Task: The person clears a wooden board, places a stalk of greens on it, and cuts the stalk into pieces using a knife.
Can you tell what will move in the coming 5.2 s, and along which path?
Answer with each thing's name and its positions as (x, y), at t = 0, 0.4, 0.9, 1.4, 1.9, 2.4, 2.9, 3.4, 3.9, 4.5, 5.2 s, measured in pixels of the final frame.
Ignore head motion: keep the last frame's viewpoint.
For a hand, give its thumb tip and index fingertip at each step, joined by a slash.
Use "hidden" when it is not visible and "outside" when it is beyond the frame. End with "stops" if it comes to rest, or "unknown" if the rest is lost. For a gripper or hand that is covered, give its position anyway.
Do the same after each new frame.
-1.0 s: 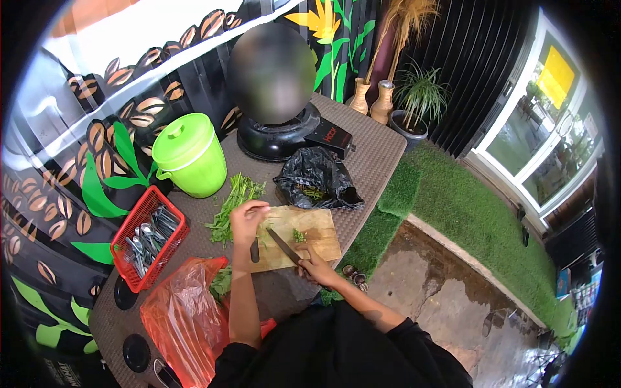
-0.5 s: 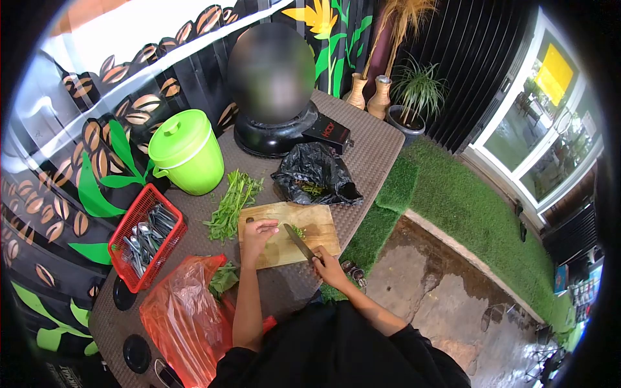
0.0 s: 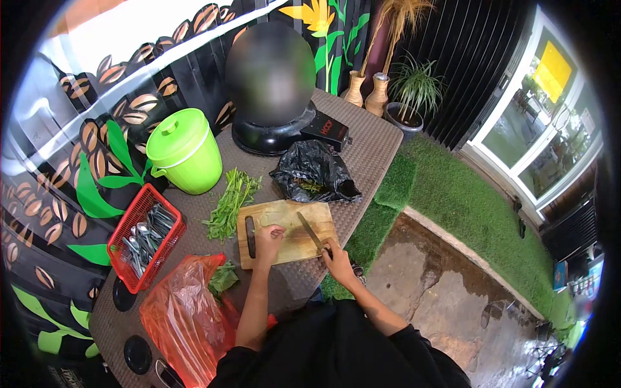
kitchen knife: (313, 237) (306, 239) (310, 230) (310, 231) (306, 227) (302, 223) stops
left hand: (283, 231)/(284, 227) (281, 231)/(281, 226) (300, 229)/(299, 226) (300, 230)/(299, 227) (300, 229)/(299, 227) (299, 230)/(298, 228) (299, 229)/(298, 228) (299, 229)/(298, 227) (299, 230)/(296, 221) stops
right hand: (323, 247)/(325, 240) (316, 248)/(317, 240) (318, 245)/(319, 237) (320, 245)/(318, 231) (315, 248)/(316, 231) (309, 238)/(310, 227) stops

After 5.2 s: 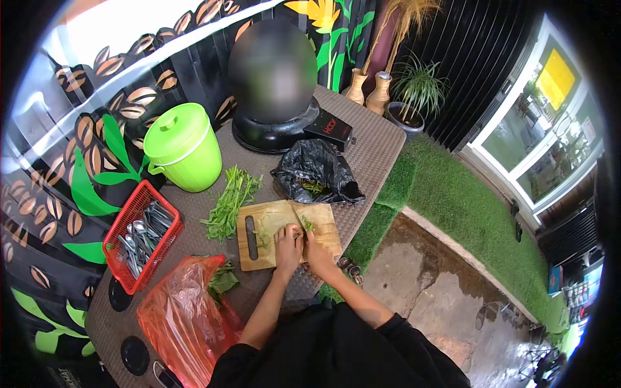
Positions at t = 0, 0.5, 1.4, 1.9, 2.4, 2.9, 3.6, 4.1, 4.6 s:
right hand: (310, 243)/(312, 229) (307, 239)/(309, 228) (317, 255)/(319, 227) (315, 240)/(315, 226) (310, 245)/(314, 234) (307, 241)/(311, 229) (307, 246)/(310, 232) (318, 242)/(319, 223) (314, 242)/(316, 225)

